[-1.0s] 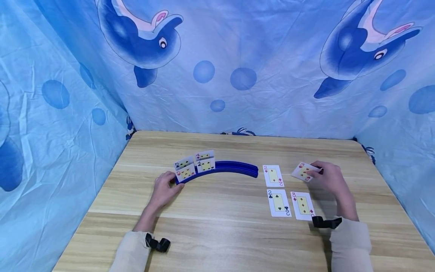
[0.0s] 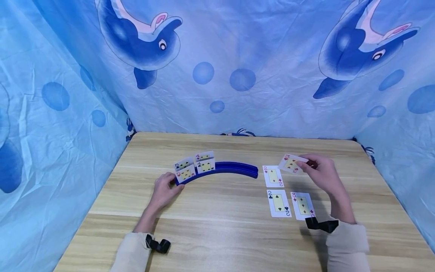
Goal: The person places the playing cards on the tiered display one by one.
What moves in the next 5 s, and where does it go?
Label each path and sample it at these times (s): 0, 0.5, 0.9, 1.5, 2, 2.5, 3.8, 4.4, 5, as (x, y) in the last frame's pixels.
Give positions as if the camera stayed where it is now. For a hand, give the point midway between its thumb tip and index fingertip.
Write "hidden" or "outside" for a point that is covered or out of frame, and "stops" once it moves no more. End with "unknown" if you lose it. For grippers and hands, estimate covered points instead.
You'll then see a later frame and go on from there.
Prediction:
three of hearts playing card: (292, 165) (270, 160) (250, 157) (234, 155) (227, 155) stops
right hand: (295, 161) (272, 156) (250, 152) (234, 150) (226, 151) (226, 151) (233, 149) (247, 154) (276, 164)

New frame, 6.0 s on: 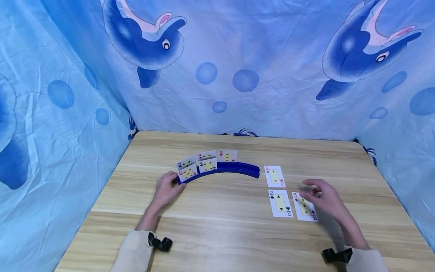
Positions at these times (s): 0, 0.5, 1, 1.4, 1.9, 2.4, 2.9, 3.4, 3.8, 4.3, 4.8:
three of diamonds playing card: (304, 206) (304, 206) (306, 206) (305, 205) (304, 204) (304, 204) (304, 204) (305, 205) (308, 205) (310, 204) (311, 197)
right hand: (300, 189) (303, 202) (301, 211) (300, 212) (298, 212) (297, 212) (297, 211) (300, 205) (301, 205) (309, 200) (311, 195)

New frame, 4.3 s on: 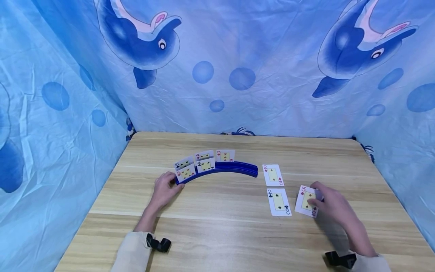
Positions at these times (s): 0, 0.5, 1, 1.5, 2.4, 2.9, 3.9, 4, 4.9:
three of diamonds playing card: (308, 201) (308, 194) (301, 180) (286, 170) (254, 157) (240, 156) (226, 161) stops
right hand: (308, 198) (310, 192) (303, 178) (289, 167) (255, 155) (242, 154) (228, 158) stops

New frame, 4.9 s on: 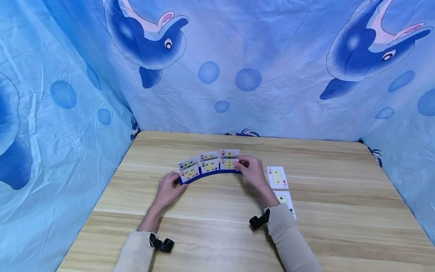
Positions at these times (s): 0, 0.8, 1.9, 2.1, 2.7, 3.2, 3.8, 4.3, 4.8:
right hand: (231, 162) (243, 155) (277, 157) (280, 158) (280, 167) (276, 176) (272, 181) stops

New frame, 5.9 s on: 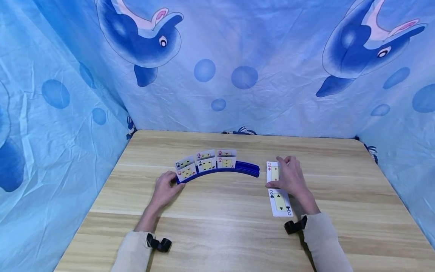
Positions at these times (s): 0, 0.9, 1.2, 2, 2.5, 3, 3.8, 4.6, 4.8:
two of diamonds playing card: (274, 173) (279, 170) (282, 170) (282, 168) (279, 162) (272, 158) (253, 154) (248, 155) (247, 156)
right hand: (269, 171) (279, 166) (283, 165) (284, 165) (283, 159) (273, 155) (254, 151) (249, 151) (248, 153)

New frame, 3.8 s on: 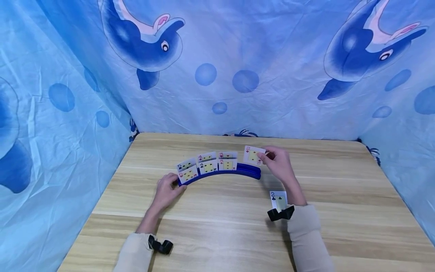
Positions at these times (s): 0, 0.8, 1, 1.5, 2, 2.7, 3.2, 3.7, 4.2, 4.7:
right hand: (255, 153) (250, 154) (249, 155) (250, 156) (256, 154) (274, 169) (280, 182) (279, 192) (281, 197) (281, 204)

